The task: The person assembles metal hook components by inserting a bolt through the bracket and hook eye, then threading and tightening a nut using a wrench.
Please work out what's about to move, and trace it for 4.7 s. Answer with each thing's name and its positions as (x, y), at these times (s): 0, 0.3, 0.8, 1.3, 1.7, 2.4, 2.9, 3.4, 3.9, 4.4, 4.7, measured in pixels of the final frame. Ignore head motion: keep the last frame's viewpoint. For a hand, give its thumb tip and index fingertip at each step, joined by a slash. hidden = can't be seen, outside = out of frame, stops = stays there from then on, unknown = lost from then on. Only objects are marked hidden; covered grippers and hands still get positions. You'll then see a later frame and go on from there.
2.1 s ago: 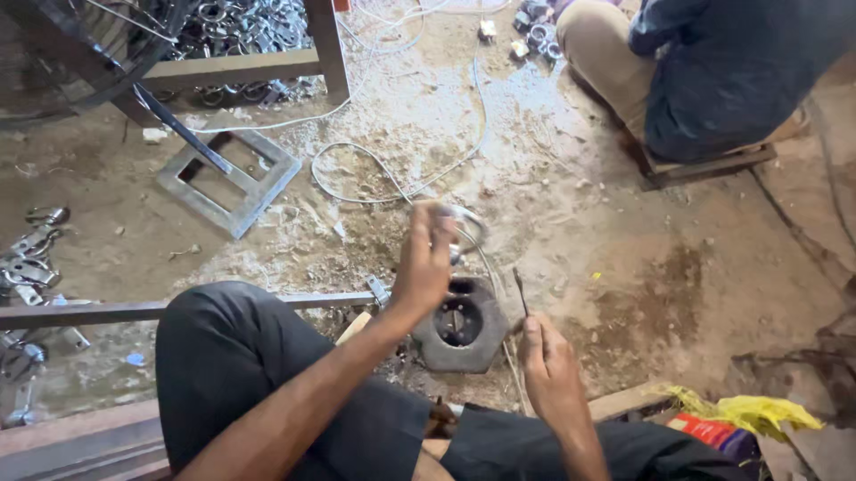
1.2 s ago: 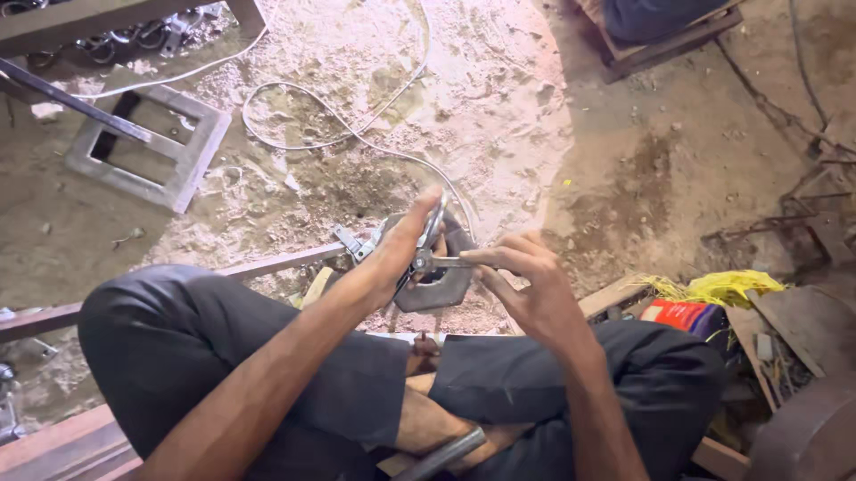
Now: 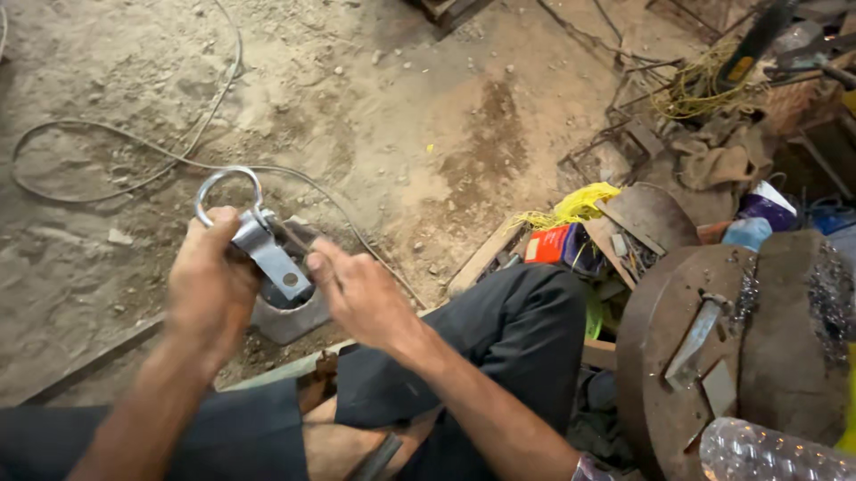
shiny metal hook with bolted bracket: (251, 232) (261, 231) (273, 226) (314, 230) (244, 242) (287, 259) (283, 259) (261, 253) (246, 248) (241, 243) (258, 236)
small open-ended wrench: (305, 249) (307, 258) (315, 268) (332, 268) (354, 228) (340, 255) (326, 266) (287, 283) (275, 293) (281, 300) (287, 301)
left hand: (224, 218)/(234, 216) (248, 211)/(251, 221) (303, 244)/(267, 230) (285, 256)/(293, 227) (224, 218)/(240, 225) (278, 218)/(301, 250) (271, 223)/(291, 252) (201, 212)/(247, 223) (218, 227)/(174, 207) (215, 221)/(204, 221) (235, 217)/(225, 215)
right hand: (308, 259)/(314, 268) (314, 264)/(321, 290) (319, 271)/(335, 305) (327, 267)/(339, 307) (356, 237)/(354, 247) (343, 270)/(326, 243) (330, 277)/(334, 263) (280, 288)/(291, 295) (274, 296)/(293, 332) (289, 291)/(288, 335) (290, 287)/(284, 332)

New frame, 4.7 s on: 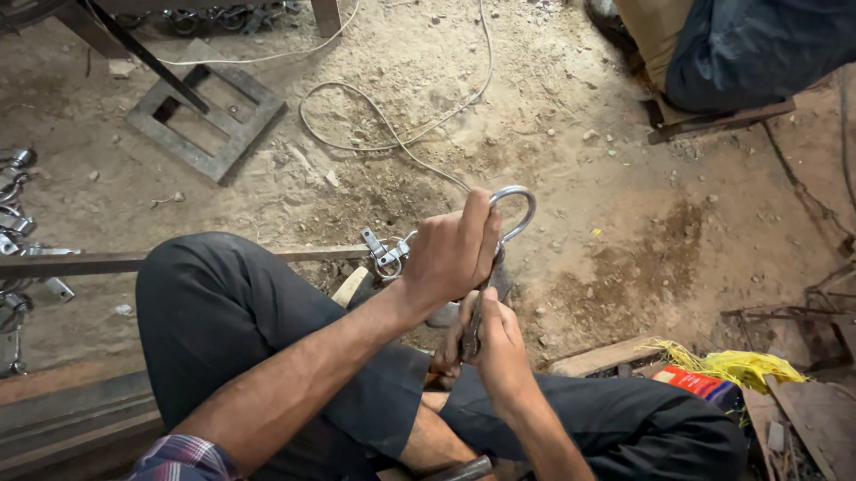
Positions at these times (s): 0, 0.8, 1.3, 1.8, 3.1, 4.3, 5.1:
shiny metal hook with bolted bracket: (503, 238) (486, 234) (494, 240) (514, 242) (486, 307) (497, 265) (492, 274)
small open-ended wrench: (481, 297) (538, 267) (573, 269) (578, 276) (549, 311) (550, 284) (533, 296)
left hand: (499, 216)/(487, 210) (474, 203)/(477, 199) (440, 199)/(451, 192) (512, 250)/(519, 244) (507, 273)/(502, 310) (493, 229)/(509, 268) (486, 226)/(487, 260)
right hand: (492, 288)/(464, 319) (497, 271)/(513, 279) (524, 274)/(527, 283) (527, 278)/(533, 286) (538, 313)/(550, 305) (536, 279)/(546, 271) (523, 295)/(535, 297)

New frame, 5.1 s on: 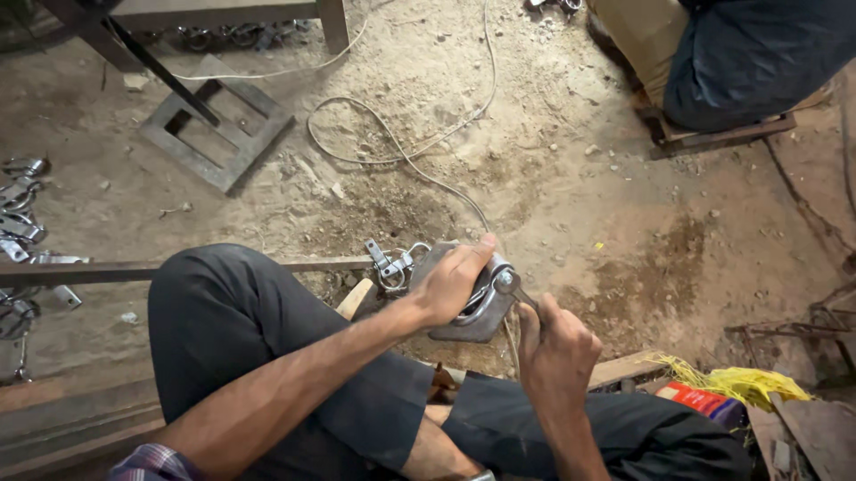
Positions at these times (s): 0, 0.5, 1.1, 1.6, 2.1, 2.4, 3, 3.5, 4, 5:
shiny metal hook with bolted bracket: (494, 285) (494, 282) (490, 298) (476, 323) (493, 308) (492, 290) (496, 278) (478, 306) (477, 322) (478, 275)
small open-ended wrench: (535, 307) (536, 303) (566, 296) (528, 323) (541, 308) (535, 303) (519, 304) (559, 303) (534, 321) (567, 303)
left hand: (487, 237)/(488, 271) (490, 238)/(484, 282) (503, 267)/(498, 305) (492, 291)/(462, 316) (506, 285)/(501, 331) (485, 244)/(478, 283) (479, 236)/(484, 268) (492, 271)/(477, 298) (501, 291)/(482, 299) (476, 232)/(474, 278)
right hand: (525, 306)/(537, 308) (526, 300)/(542, 323) (569, 302)/(560, 270) (529, 334)/(525, 312) (537, 313)/(542, 297) (527, 309)/(535, 302) (516, 302)/(513, 313) (540, 312)/(549, 302) (520, 329)/(533, 316) (549, 291)/(562, 311)

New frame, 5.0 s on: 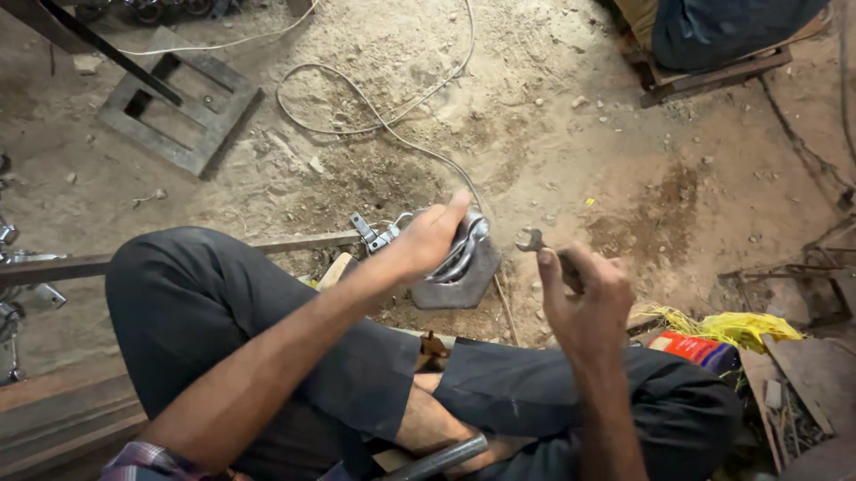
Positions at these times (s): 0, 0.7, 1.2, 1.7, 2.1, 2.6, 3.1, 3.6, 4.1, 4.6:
shiny metal hook with bolted bracket: (469, 238) (471, 276) (484, 255) (489, 247) (494, 245) (476, 207) (495, 213) (514, 226) (500, 225) (481, 234)
small open-ended wrench: (562, 261) (530, 268) (530, 261) (523, 259) (520, 257) (580, 254) (550, 265) (584, 241) (545, 261) (525, 263)
left hand: (465, 192)/(466, 241) (487, 241)/(480, 270) (489, 216)/(490, 263) (478, 208)/(485, 248) (471, 203)/(485, 254) (450, 177)/(486, 208) (492, 192)/(509, 220) (516, 226)/(520, 231) (476, 165)/(494, 196) (467, 175)/(480, 174)
right hand: (542, 250)/(557, 269) (509, 279)/(526, 269) (513, 263)/(527, 261) (511, 255)/(527, 268) (511, 253)/(515, 271) (555, 246)/(551, 255) (508, 265)/(512, 258) (568, 236)/(550, 224) (506, 261)/(509, 241) (489, 266)/(487, 268)

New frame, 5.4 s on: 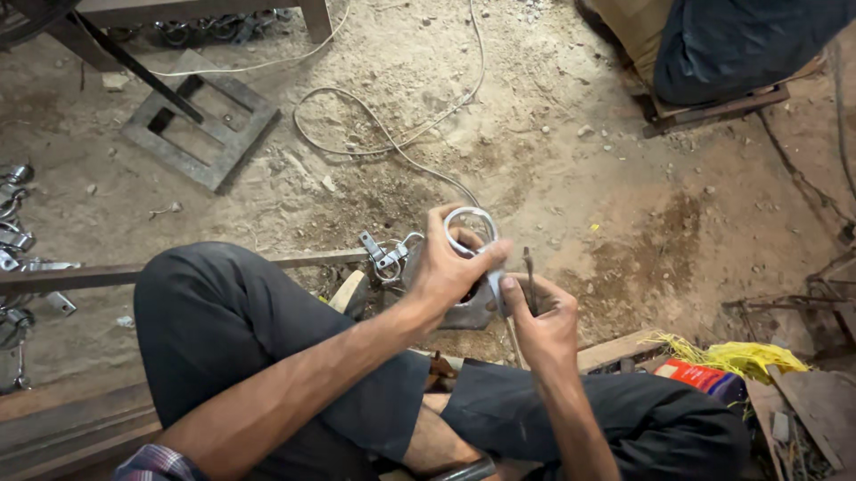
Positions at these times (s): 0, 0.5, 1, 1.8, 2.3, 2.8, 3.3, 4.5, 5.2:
shiny metal hook with bolted bracket: (487, 257) (451, 239) (458, 247) (461, 255) (466, 276) (461, 263) (436, 232) (463, 259) (469, 253)
small open-ended wrench: (531, 283) (510, 277) (479, 285) (488, 288) (497, 301) (489, 299) (496, 279) (496, 290) (542, 263)
left hand: (506, 246)/(463, 208) (452, 198)/(452, 178) (430, 192)/(448, 190) (453, 185)/(471, 219) (482, 218)/(485, 247) (464, 207)/(474, 232) (401, 181)/(415, 203) (465, 181)/(470, 222) (455, 197)/(464, 215)
right hand: (504, 278)/(499, 277) (506, 288)/(521, 247) (477, 293)/(480, 264) (489, 295)/(483, 269) (503, 309)/(488, 286) (504, 305)/(484, 307) (493, 295)/(489, 251) (489, 305)/(489, 268) (536, 271)/(526, 251)

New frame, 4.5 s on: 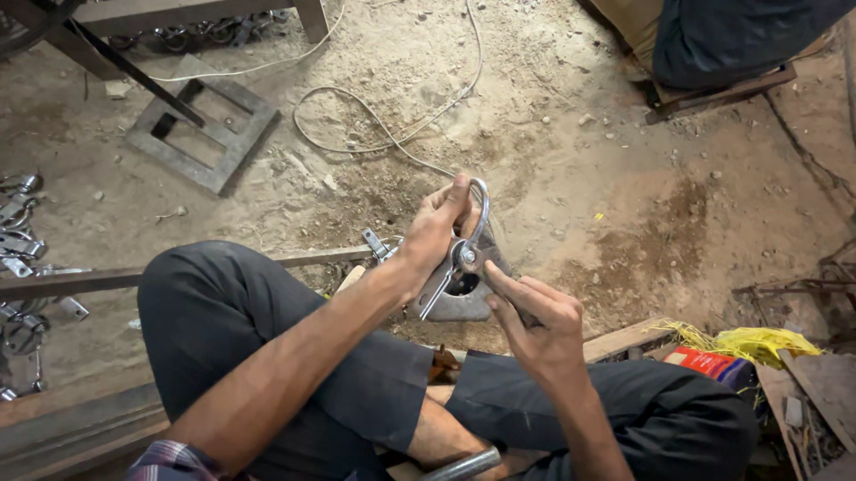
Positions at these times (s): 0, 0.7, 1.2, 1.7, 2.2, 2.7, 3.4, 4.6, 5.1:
shiny metal hook with bolted bracket: (464, 254) (470, 247) (506, 231) (478, 243) (504, 228) (463, 242) (473, 271) (469, 259) (498, 240)
small open-ended wrench: (498, 283) (544, 256) (544, 263) (535, 263) (555, 256) (512, 294) (513, 291) (500, 285) (570, 262)
left hand: (464, 175)/(470, 217) (456, 192)/(465, 210) (486, 209)/(490, 208) (466, 202)/(482, 222) (512, 234)/(484, 171) (459, 186)/(462, 199) (509, 223)/(496, 246) (466, 204)/(475, 229) (513, 249)/(497, 190)
right hand: (490, 299)/(490, 262) (537, 265)/(527, 245) (524, 267)/(514, 268) (510, 276)/(501, 270) (528, 264)/(519, 259) (530, 277)/(506, 286) (519, 293)/(514, 288) (505, 279)/(490, 299) (558, 261)/(548, 289)

